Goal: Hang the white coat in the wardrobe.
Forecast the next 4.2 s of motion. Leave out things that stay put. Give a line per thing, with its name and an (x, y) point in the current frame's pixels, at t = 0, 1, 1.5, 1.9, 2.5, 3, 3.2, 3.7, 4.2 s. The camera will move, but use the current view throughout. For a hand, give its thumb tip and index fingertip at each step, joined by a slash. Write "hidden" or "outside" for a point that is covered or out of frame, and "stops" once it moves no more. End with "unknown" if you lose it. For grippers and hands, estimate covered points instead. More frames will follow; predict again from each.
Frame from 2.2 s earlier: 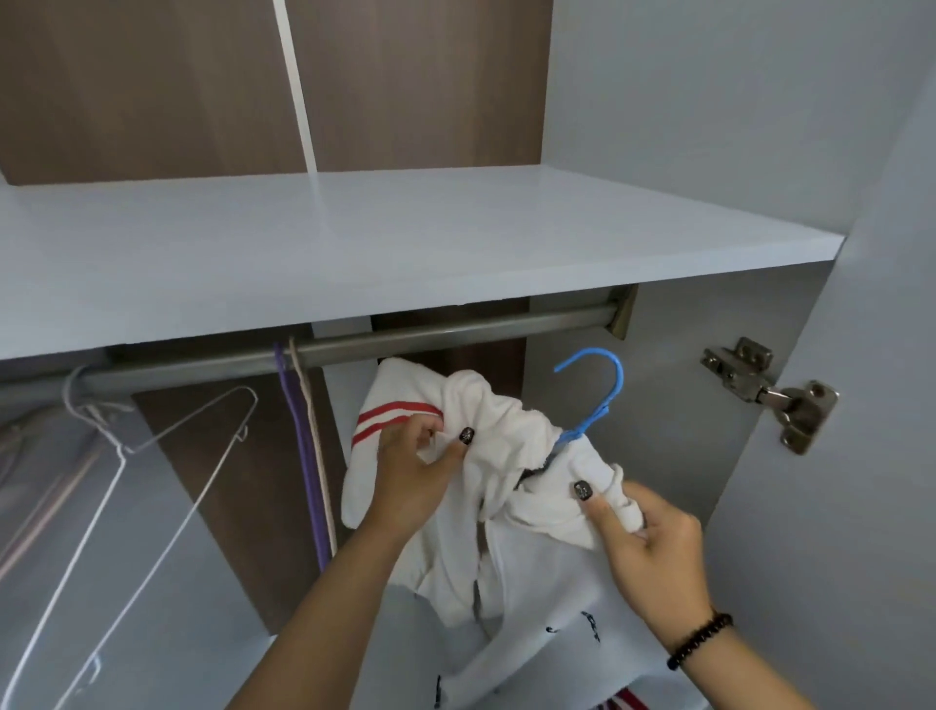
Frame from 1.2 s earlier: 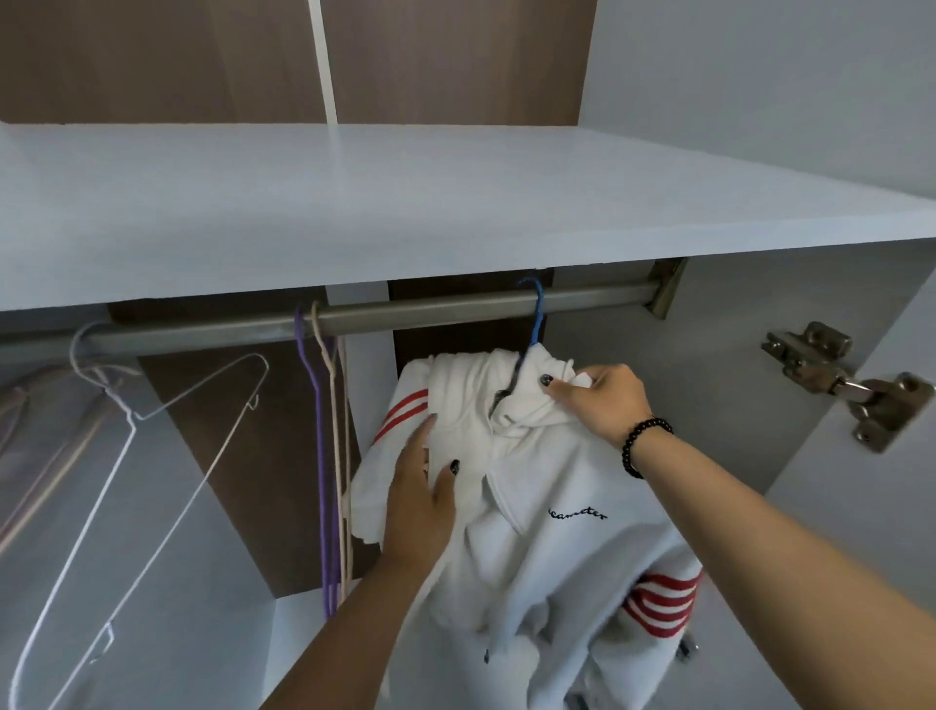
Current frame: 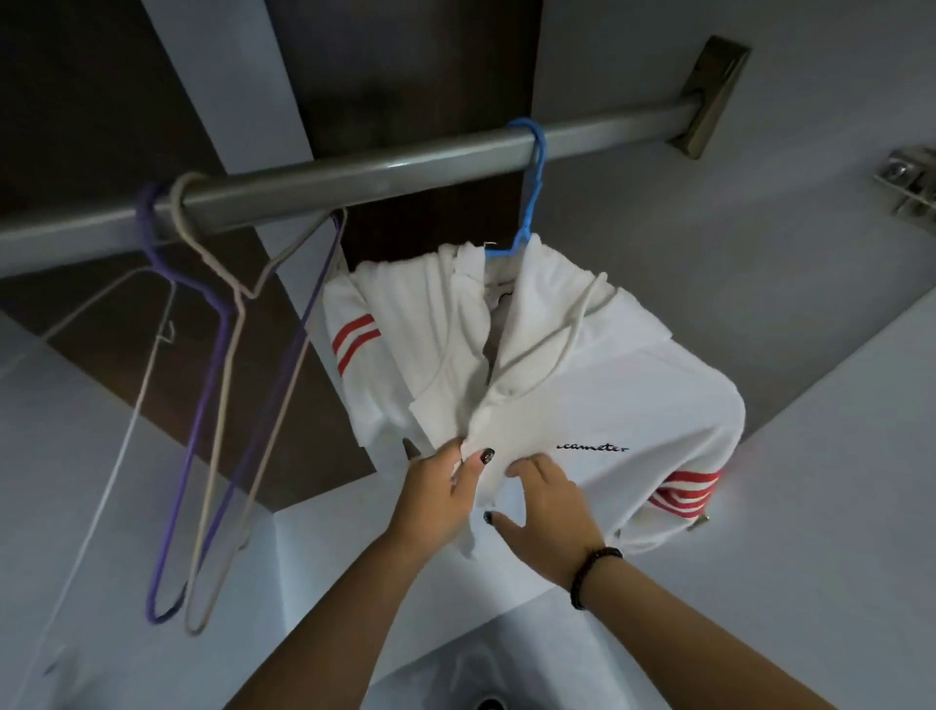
white hooded coat with red stripes: (541, 410) (557, 429) (590, 509) (623, 606) (582, 664) outside outside outside outside
left hand: (483, 453)/(481, 444) (509, 584)/(500, 582) (572, 617)/(567, 587) outside outside outside outside outside outside
right hand: (489, 510)/(504, 472) (486, 541)/(495, 572) outside/(527, 671) outside outside outside outside outside outside

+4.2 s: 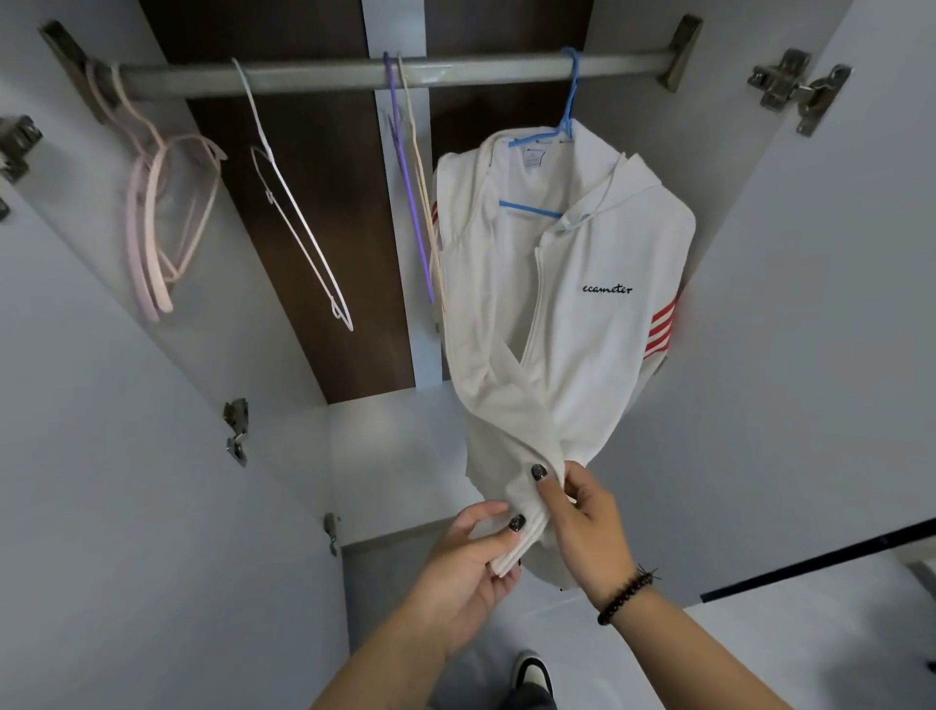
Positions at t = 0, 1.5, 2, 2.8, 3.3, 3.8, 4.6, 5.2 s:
white hooded coat with red stripes: (548, 329) (564, 313) (557, 315) (560, 325) (559, 329) (547, 328) (506, 321) (520, 309)
left hand: (523, 537)/(519, 517) (543, 462)/(561, 455) (513, 492)/(518, 450) (536, 510)/(538, 465) (539, 536)/(551, 501) (507, 527)/(520, 490) (416, 538)/(428, 510) (419, 554)/(406, 514)
right hand: (536, 467)/(536, 493) (516, 552)/(503, 532) (551, 550)/(551, 527) (561, 553)/(557, 516) (557, 551)/(567, 534) (523, 537)/(518, 578) (450, 504)/(459, 521) (436, 473)/(440, 503)

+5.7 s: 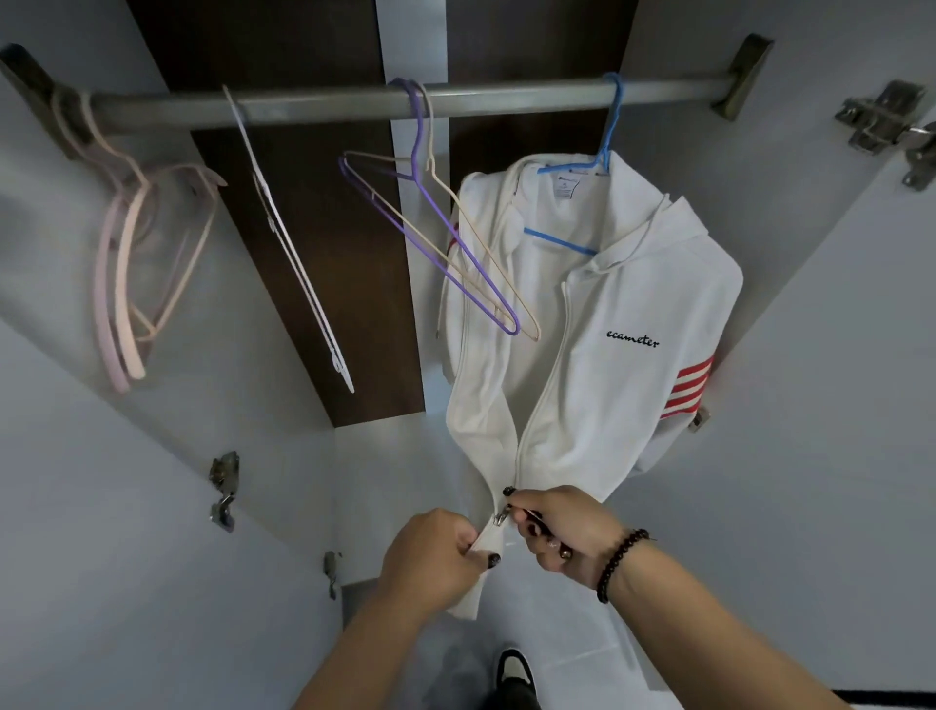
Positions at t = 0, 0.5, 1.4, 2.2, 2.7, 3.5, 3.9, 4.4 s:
white hooded coat with red stripes: (578, 337) (577, 331) (584, 321) (589, 331) (593, 323) (584, 337) (570, 359) (556, 365)
left hand: (489, 552)/(455, 568) (511, 487)/(497, 491) (531, 405)/(519, 399) (503, 405)/(479, 422) (542, 345)/(530, 365) (572, 352)/(552, 317) (545, 329)/(544, 336) (487, 378)/(485, 386)
right hand: (507, 502)/(521, 523) (549, 423)/(567, 418) (537, 380)/(552, 376) (570, 305)/(584, 301) (559, 304)/(571, 306) (586, 261)/(598, 268) (583, 267)/(592, 270) (555, 242)/(563, 243)

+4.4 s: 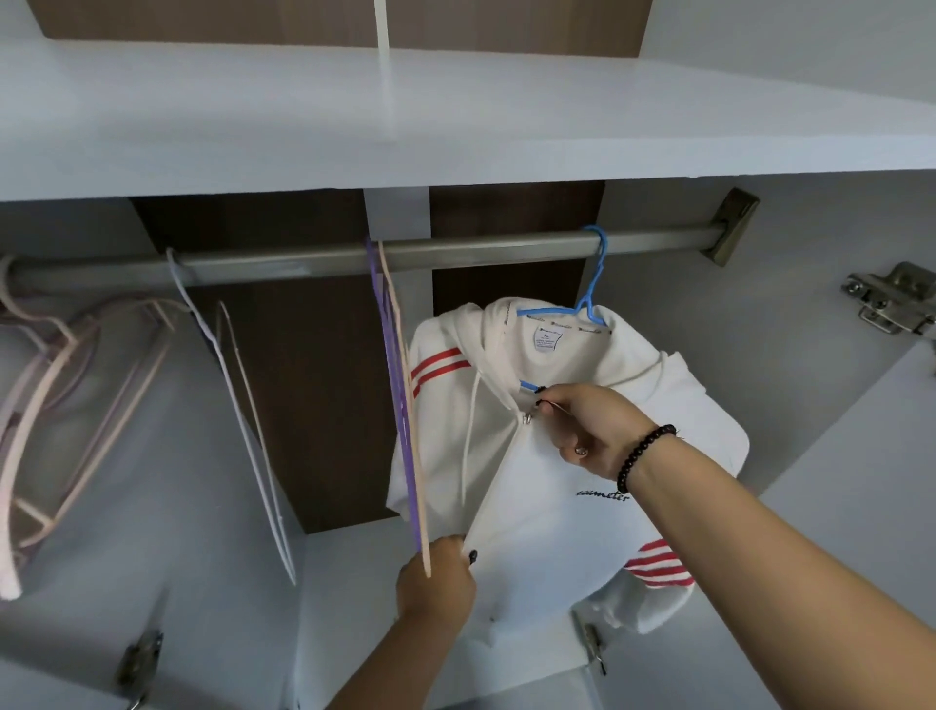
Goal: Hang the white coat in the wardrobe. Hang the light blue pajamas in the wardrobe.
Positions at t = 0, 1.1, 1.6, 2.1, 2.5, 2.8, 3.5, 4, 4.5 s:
white hooded coat with red stripes: (548, 476) (558, 448) (546, 490) (598, 501) (614, 481) (587, 486) stops
left hand: (464, 544)/(463, 551) (516, 320)/(483, 304) (551, 321)/(553, 333) (589, 330)/(605, 347) (599, 408)/(593, 433) (587, 478)/(588, 510) outside unknown
right hand: (538, 404)/(547, 413) (608, 340)/(615, 336) (622, 384)/(631, 379) (701, 374)/(703, 367) (660, 469)/(670, 419) (683, 552)/(672, 499) outside unknown

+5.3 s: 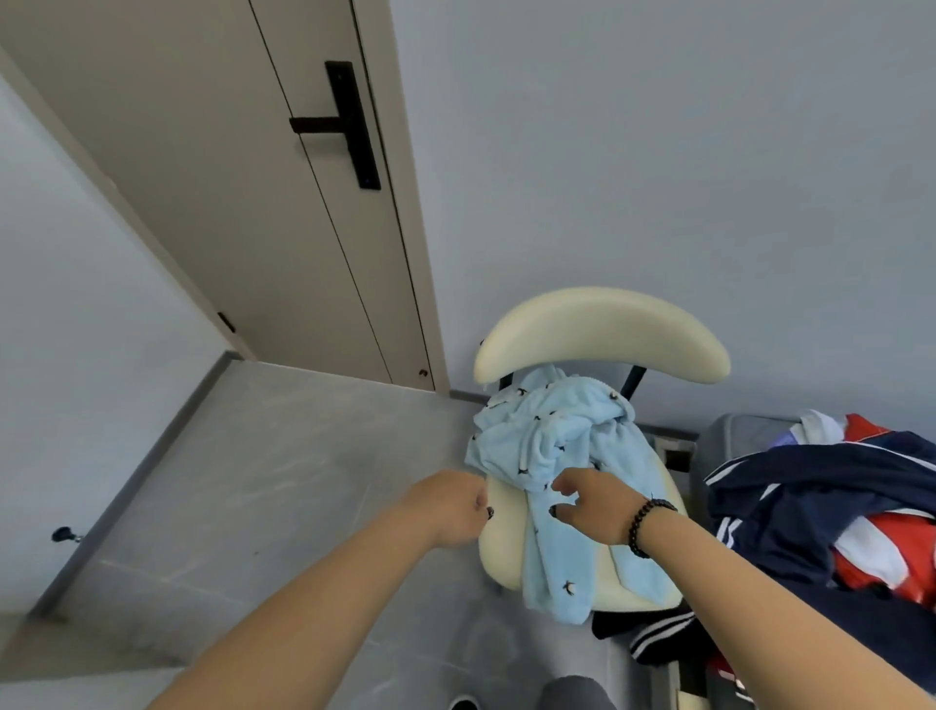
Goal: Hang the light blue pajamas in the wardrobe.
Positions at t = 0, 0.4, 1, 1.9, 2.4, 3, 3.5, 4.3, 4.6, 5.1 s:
light blue pajamas: (563, 461) (570, 464) (569, 474) (556, 465) (368, 670) hidden hidden hidden outside outside
left hand: (485, 504)/(478, 508) (520, 413)/(517, 415) (538, 402)/(531, 403) (460, 468)/(472, 467) outside unknown
right hand: (551, 502)/(551, 478) (591, 391)/(591, 378) (590, 407)/(600, 382) (527, 527)/(484, 490) (348, 702)/(327, 697) unknown

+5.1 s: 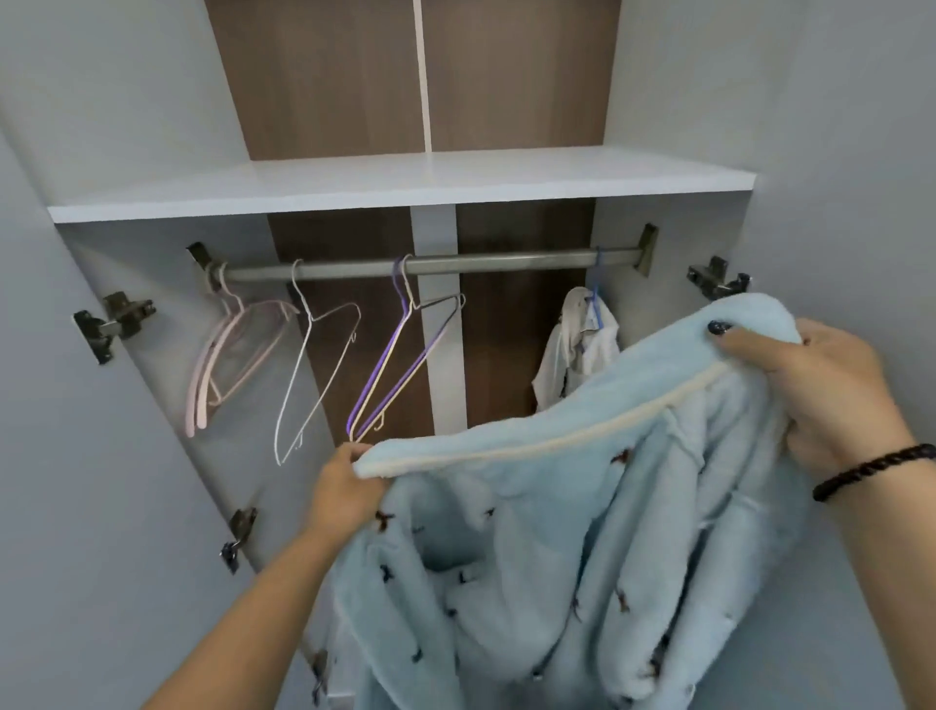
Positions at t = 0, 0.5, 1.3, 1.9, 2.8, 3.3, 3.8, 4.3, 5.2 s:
light blue pajamas: (570, 534) (455, 528) (337, 467) (333, 471) (379, 645) outside outside outside outside
peach thin hanger: (405, 348) (405, 348) (412, 347) (458, 341) (567, 488) (627, 636) outside outside (311, 567)
left hand: (388, 471)/(377, 457) (394, 423)/(397, 426) (344, 414)/(341, 418) (333, 409)/(331, 422) (366, 507)/(364, 499) (385, 563)/(357, 567) (475, 698)/(479, 687) outside outside
right hand: (716, 326)/(720, 328) (520, 419)/(537, 395) (381, 318)/(393, 327) (452, 308)/(444, 304) (569, 455)/(562, 474) (657, 631)/(658, 657) outside outside outside

